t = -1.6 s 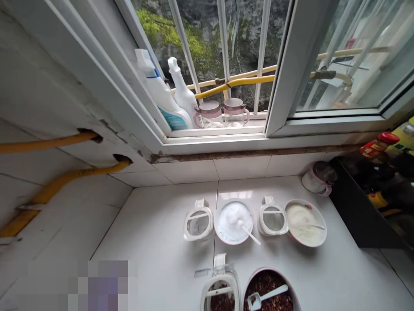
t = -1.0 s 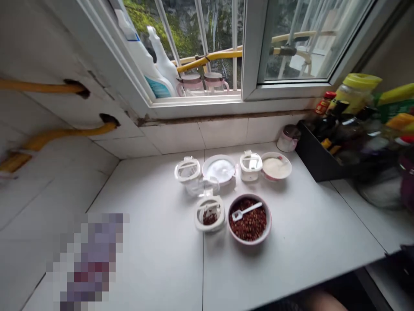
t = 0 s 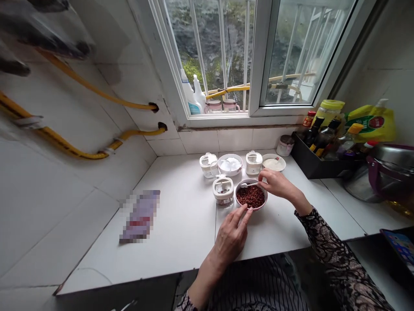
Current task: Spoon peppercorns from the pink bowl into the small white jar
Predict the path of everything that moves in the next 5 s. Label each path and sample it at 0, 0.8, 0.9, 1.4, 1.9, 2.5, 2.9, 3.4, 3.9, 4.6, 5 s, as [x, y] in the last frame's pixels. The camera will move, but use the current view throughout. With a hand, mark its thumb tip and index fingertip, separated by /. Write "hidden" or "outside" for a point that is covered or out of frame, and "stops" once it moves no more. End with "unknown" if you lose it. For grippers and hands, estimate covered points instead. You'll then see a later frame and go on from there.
small white plastic spoon: [250, 184] [247, 186] [248, 185] [249, 180] [233, 181] [246, 187] [248, 183] [238, 179] [247, 185] stops
right hand: [259, 181]/[258, 184] [251, 178]/[249, 181] [253, 177]/[251, 181] [256, 172]/[257, 174] [246, 176]/[242, 179] [251, 179]/[249, 183] [255, 176]/[254, 178] [248, 173]/[247, 175] [253, 177]/[251, 181] stops

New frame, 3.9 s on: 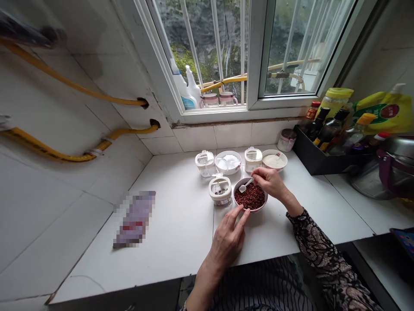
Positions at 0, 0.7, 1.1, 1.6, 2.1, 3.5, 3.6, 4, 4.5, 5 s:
small white plastic spoon: [246, 184] [247, 185] [248, 183] [233, 178] [247, 184] [247, 185] [245, 181] [234, 182] [248, 185] [249, 183]
right hand: [253, 176]/[251, 179] [253, 175]/[252, 179] [254, 174]/[254, 177] [244, 172]/[243, 174] [253, 175]/[251, 178] [253, 176]/[253, 179] [252, 173]/[251, 176] [247, 178]/[243, 181] [253, 177]/[251, 182] [255, 174]/[254, 177]

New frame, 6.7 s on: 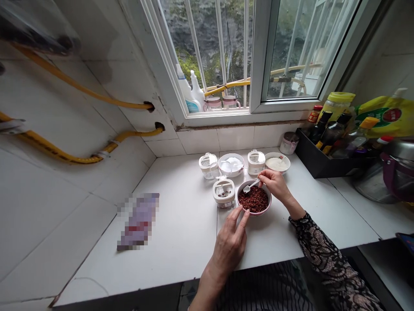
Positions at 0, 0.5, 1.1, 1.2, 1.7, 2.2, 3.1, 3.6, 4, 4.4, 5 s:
small white plastic spoon: [251, 185] [245, 178] [250, 188] [248, 189] [250, 188] [246, 178] [250, 188] [249, 185] [231, 187] [254, 187] [253, 187]
right hand: [259, 176]/[257, 180] [255, 172]/[254, 174] [256, 179]/[253, 184] [254, 181]/[251, 186] [256, 179]/[253, 183] [255, 172]/[253, 175] [256, 179]/[254, 183] [256, 175]/[256, 178] [243, 185]/[238, 187] [258, 178]/[256, 183] [258, 178]/[256, 183]

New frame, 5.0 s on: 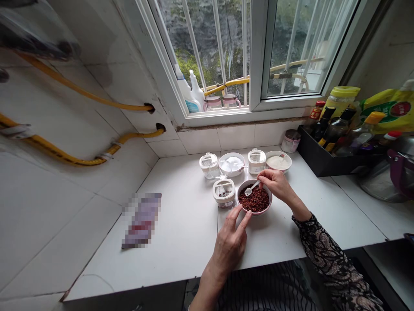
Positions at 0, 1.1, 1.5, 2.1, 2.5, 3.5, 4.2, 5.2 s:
small white plastic spoon: [253, 187] [245, 178] [243, 181] [250, 188] [250, 186] [249, 191] stops
right hand: [258, 177]/[256, 182] [253, 170]/[253, 173] [252, 176]/[249, 179] [255, 178]/[254, 182] [255, 174]/[256, 178] [253, 181]/[252, 187] stops

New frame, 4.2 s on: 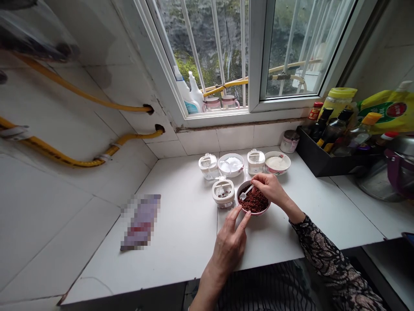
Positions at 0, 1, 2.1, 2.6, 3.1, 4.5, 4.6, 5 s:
small white plastic spoon: [248, 191] [249, 194] [242, 183] [256, 190] [256, 188] [252, 187] [249, 182] [237, 184]
right hand: [253, 181]/[251, 186] [253, 183]/[253, 188] [252, 178]/[247, 182] [258, 178]/[258, 185] [260, 176]/[259, 183] [256, 174]/[257, 177] [254, 171]/[255, 175] [250, 177]/[245, 179]

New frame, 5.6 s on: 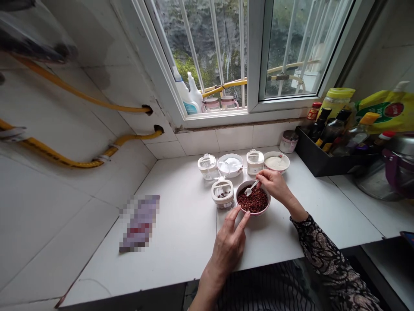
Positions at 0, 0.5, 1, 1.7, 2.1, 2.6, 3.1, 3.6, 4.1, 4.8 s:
small white plastic spoon: [252, 187] [250, 189] [251, 189] [231, 187] [250, 190] [252, 192] [253, 190] [248, 180] [248, 183] [253, 189]
right hand: [256, 176]/[255, 182] [254, 179]/[253, 185] [256, 177]/[255, 184] [243, 181]/[239, 183] [254, 178]/[253, 185] [254, 180]/[255, 187] [256, 178]/[257, 184] [254, 170]/[253, 175] [253, 175]/[251, 180] [256, 177]/[257, 183]

